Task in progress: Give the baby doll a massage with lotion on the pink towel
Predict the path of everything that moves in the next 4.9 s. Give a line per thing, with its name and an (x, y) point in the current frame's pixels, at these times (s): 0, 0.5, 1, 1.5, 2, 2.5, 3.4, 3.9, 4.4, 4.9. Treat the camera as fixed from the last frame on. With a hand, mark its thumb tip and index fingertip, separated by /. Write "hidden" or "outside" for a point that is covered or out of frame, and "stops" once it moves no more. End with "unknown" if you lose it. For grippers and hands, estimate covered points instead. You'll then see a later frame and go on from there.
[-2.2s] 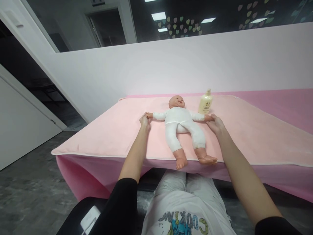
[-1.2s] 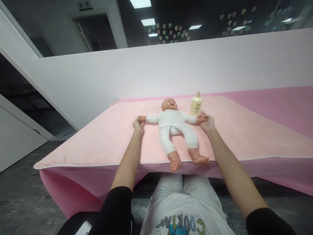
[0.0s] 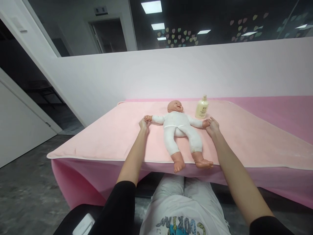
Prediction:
left hand: (148, 121)/(147, 116) (146, 118)/(146, 116) (147, 119)/(147, 116) (146, 117)/(147, 116) (147, 118)/(148, 116) (146, 116)/(147, 116) (145, 116)/(146, 116) (146, 116)/(147, 117) (152, 116)/(149, 116) (156, 118)/(148, 114)

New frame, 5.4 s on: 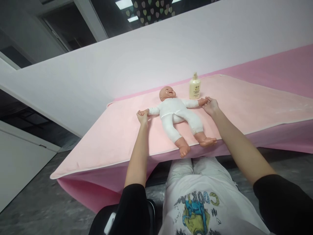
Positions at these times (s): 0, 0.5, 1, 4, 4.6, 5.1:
left hand: (148, 110)/(140, 110) (139, 109)/(142, 110) (137, 110)/(143, 110) (139, 111)/(144, 111) (146, 108)/(144, 110) (140, 109)/(144, 112)
right hand: (206, 99)/(207, 98) (205, 99)/(206, 97) (204, 97)/(199, 98) (206, 96)/(201, 99) (196, 103)/(197, 99) (198, 100)/(197, 100)

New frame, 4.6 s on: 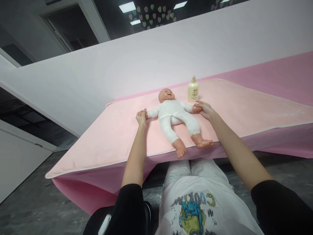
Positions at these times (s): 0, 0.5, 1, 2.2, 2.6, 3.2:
left hand: (145, 109)/(144, 111) (140, 109)/(144, 113) (139, 111)/(144, 112) (142, 112)/(144, 112) (135, 114)/(137, 113) (156, 110)/(158, 109)
right hand: (195, 105)/(196, 101) (197, 103)/(196, 103) (197, 102)/(197, 101) (197, 103)/(196, 102) (200, 104)/(200, 102) (203, 118)/(204, 115)

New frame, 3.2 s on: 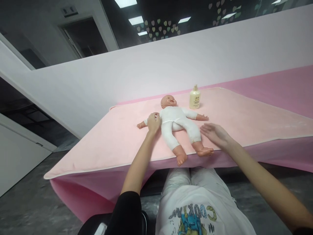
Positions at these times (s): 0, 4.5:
left hand: (158, 115)/(160, 115) (167, 113)/(169, 111)
right hand: (204, 125)/(205, 123) (169, 96)/(182, 93)

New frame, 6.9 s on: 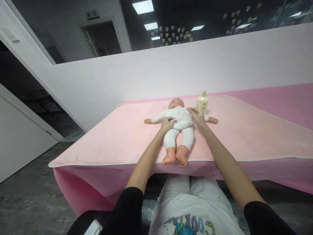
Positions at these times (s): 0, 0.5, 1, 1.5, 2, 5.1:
left hand: (175, 121)/(177, 120) (174, 120)/(176, 117) (177, 119)/(179, 116) (176, 119)/(178, 117) (175, 112)/(176, 112) (171, 119)/(174, 116)
right hand: (186, 111)/(184, 110) (183, 119)/(181, 116) (185, 118)/(182, 117) (182, 116)/(180, 115) (184, 115)/(181, 114) unknown

